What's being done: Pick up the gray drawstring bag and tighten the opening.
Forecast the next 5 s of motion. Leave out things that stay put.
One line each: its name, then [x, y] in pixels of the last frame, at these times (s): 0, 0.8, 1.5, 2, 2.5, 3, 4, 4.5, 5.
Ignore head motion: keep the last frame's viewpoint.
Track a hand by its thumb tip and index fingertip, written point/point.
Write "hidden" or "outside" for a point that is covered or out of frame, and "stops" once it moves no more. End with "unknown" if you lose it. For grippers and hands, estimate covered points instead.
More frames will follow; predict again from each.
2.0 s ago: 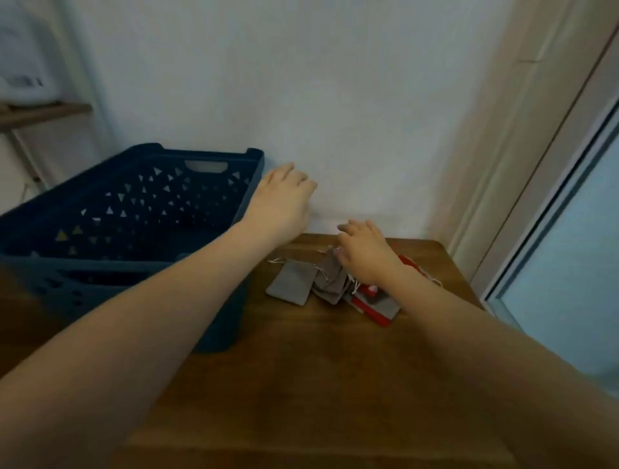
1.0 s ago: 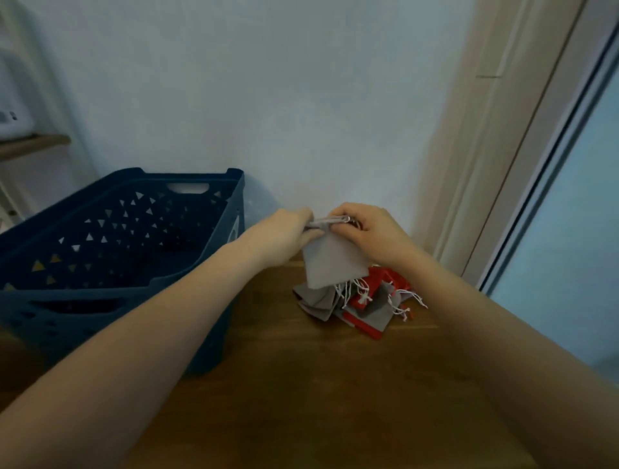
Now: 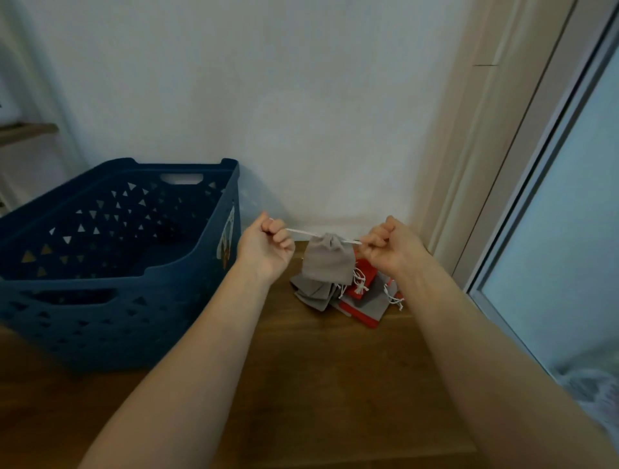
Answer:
gray drawstring bag: [329, 260] [319, 266] [334, 286] [348, 266] [333, 297] [329, 279] [322, 280] [314, 276] [355, 285]
left hand: [265, 213]/[268, 224] [318, 193]/[332, 214] [340, 239]/[339, 250] [313, 225]/[319, 233] [335, 248]/[329, 274] [323, 246]/[318, 277] [317, 247]/[319, 243] [319, 249]/[319, 245] [310, 258]/[317, 254]
right hand: [387, 217]/[390, 229] [316, 227]/[311, 224] [324, 221]/[318, 231] [355, 232]/[343, 220] [316, 229]/[295, 207] [318, 245]/[327, 257] [326, 248]/[323, 263] [323, 260]/[324, 264] [336, 244]/[343, 261]

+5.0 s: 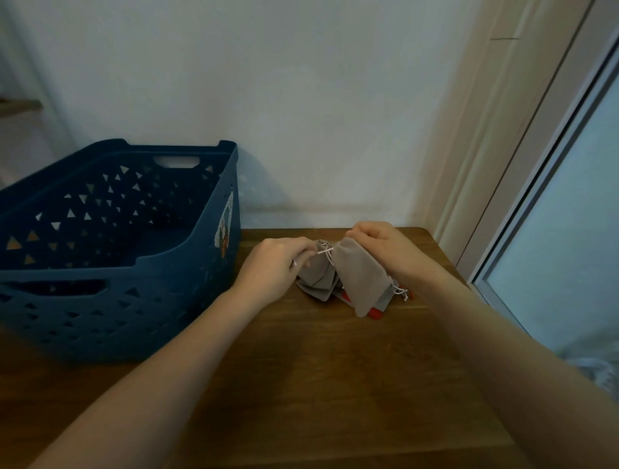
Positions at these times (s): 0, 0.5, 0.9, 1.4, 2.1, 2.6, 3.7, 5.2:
gray drawstring bag: [361, 276] [324, 285] [326, 271] [317, 264] [316, 274] [323, 274] [315, 275] [332, 283]
left hand: [313, 246]/[320, 242] [311, 229]/[316, 243] [300, 228]/[302, 243] [323, 210]/[322, 231] [316, 220]/[322, 226] [306, 229]/[317, 237] [314, 246]/[319, 267] [316, 252]/[329, 266]
right hand: [341, 233]/[349, 250] [331, 241]/[330, 242] [362, 216]/[366, 230] [328, 237]/[319, 251] [317, 233]/[317, 245] [340, 227]/[338, 208] [312, 247]/[300, 235] [312, 256]/[310, 249]

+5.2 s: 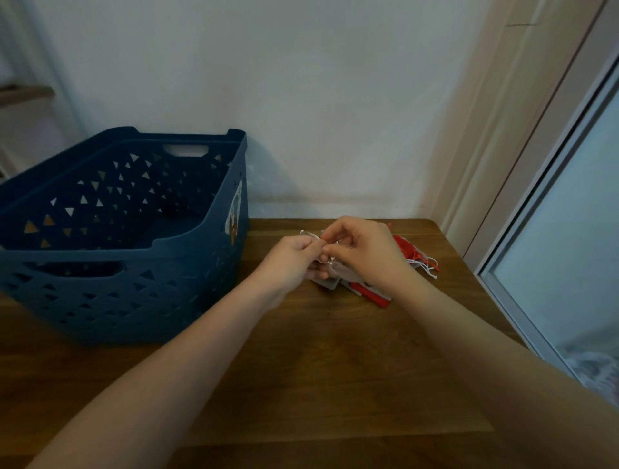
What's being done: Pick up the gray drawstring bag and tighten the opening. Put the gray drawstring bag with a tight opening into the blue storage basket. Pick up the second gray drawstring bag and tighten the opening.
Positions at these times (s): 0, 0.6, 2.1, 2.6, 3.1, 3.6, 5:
gray drawstring bag: [340, 271] [337, 277] [320, 240] [172, 165] hidden hidden hidden
gray drawstring bag: hidden hidden hidden [294, 252] [294, 252] [320, 252] [324, 237]
left hand: [325, 240]/[338, 254] [321, 248]/[326, 243] [310, 196]/[318, 206] [165, 147]/[158, 125] [259, 165]/[258, 170] [306, 236]/[310, 221] [277, 213]/[287, 222]
right hand: [322, 244]/[320, 236] [323, 249]/[324, 260] [322, 214]/[314, 195] [184, 168]/[184, 167] [315, 198]/[302, 196] [333, 233]/[329, 226] [380, 201]/[386, 222]

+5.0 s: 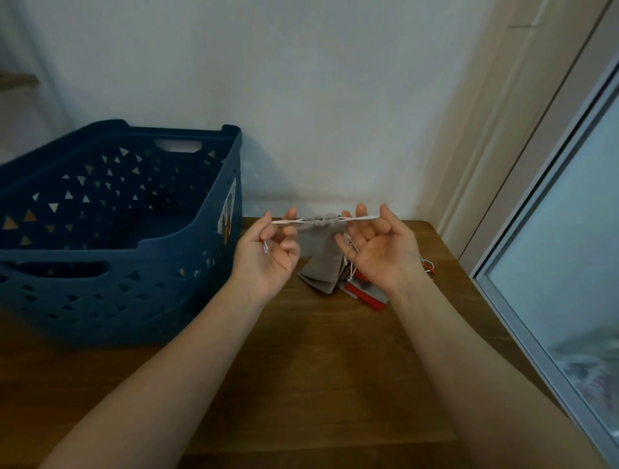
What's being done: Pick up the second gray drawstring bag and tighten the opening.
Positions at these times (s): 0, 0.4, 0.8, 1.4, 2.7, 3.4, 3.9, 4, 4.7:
gray drawstring bag: [320, 239] [340, 230] [319, 272] [324, 278] [334, 305] [327, 269] [313, 310] [287, 301] [304, 304]
left hand: [272, 213]/[281, 223] [275, 221]/[281, 231] [318, 209]/[324, 229] [333, 229]/[337, 238] [324, 253]/[325, 278] [316, 258]/[325, 270] [304, 266]/[308, 265] [296, 268]/[305, 259] [301, 257]/[302, 249]
right hand: [378, 203]/[384, 225] [374, 214]/[364, 228] [318, 227]/[311, 220] [330, 212]/[318, 221] [319, 266]/[314, 268] [322, 252]/[311, 244] [312, 262]/[315, 269] [308, 268]/[311, 275] [304, 263]/[301, 262]

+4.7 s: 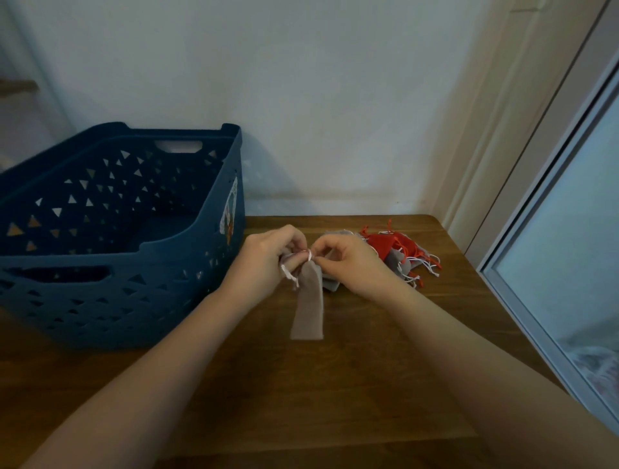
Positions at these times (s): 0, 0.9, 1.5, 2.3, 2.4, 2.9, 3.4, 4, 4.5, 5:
gray drawstring bag: [309, 303] [323, 290] [307, 291] [324, 291] [335, 294] [341, 304] [325, 298] [329, 312] [328, 311] [337, 312]
left hand: [304, 255]/[305, 247] [297, 248]/[299, 273] [322, 239]/[325, 237] [299, 241]/[308, 259] [313, 249]/[317, 271] [329, 257]/[335, 275] [314, 249]/[322, 272] [320, 259]/[329, 277] [322, 268]/[329, 273] [324, 270]/[331, 273]
right hand: [307, 261]/[305, 260] [362, 235]/[367, 255] [326, 236]/[321, 245] [351, 246]/[352, 242] [344, 238]/[344, 236] [319, 239]/[315, 229] [320, 261]/[327, 257] [319, 267]/[320, 263] [319, 262]/[311, 257] [323, 260]/[318, 249]

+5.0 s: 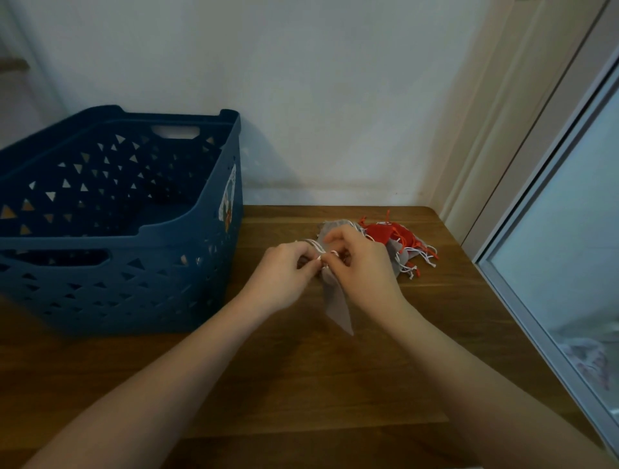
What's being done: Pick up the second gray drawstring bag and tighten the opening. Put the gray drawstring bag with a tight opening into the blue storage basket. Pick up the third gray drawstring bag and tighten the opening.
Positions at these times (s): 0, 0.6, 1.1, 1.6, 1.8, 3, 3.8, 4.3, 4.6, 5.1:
gray drawstring bag: [336, 300] [313, 295] [317, 273] [329, 273] [325, 269] hidden hidden hidden hidden hidden
gray drawstring bag: [332, 232] [332, 232] [332, 232] [332, 232] [332, 232] [332, 232] [330, 240] [336, 239] [325, 259] [338, 255]
left hand: [324, 259]/[330, 261] [318, 258]/[317, 253] [326, 250]/[324, 244] [307, 246]/[307, 250] [322, 243]/[321, 251] [200, 164]/[214, 168] [311, 232]/[308, 208] [318, 211]/[300, 228] [295, 212]/[292, 240] [273, 205]/[273, 213]
right hand: [323, 248]/[318, 237] [316, 259]/[311, 259] [324, 247]/[317, 253] [347, 246]/[348, 239] [343, 238]/[339, 236] [197, 155]/[188, 135] [340, 217]/[339, 218] [337, 216]/[328, 199] [344, 241]/[368, 251] [391, 187]/[402, 215]

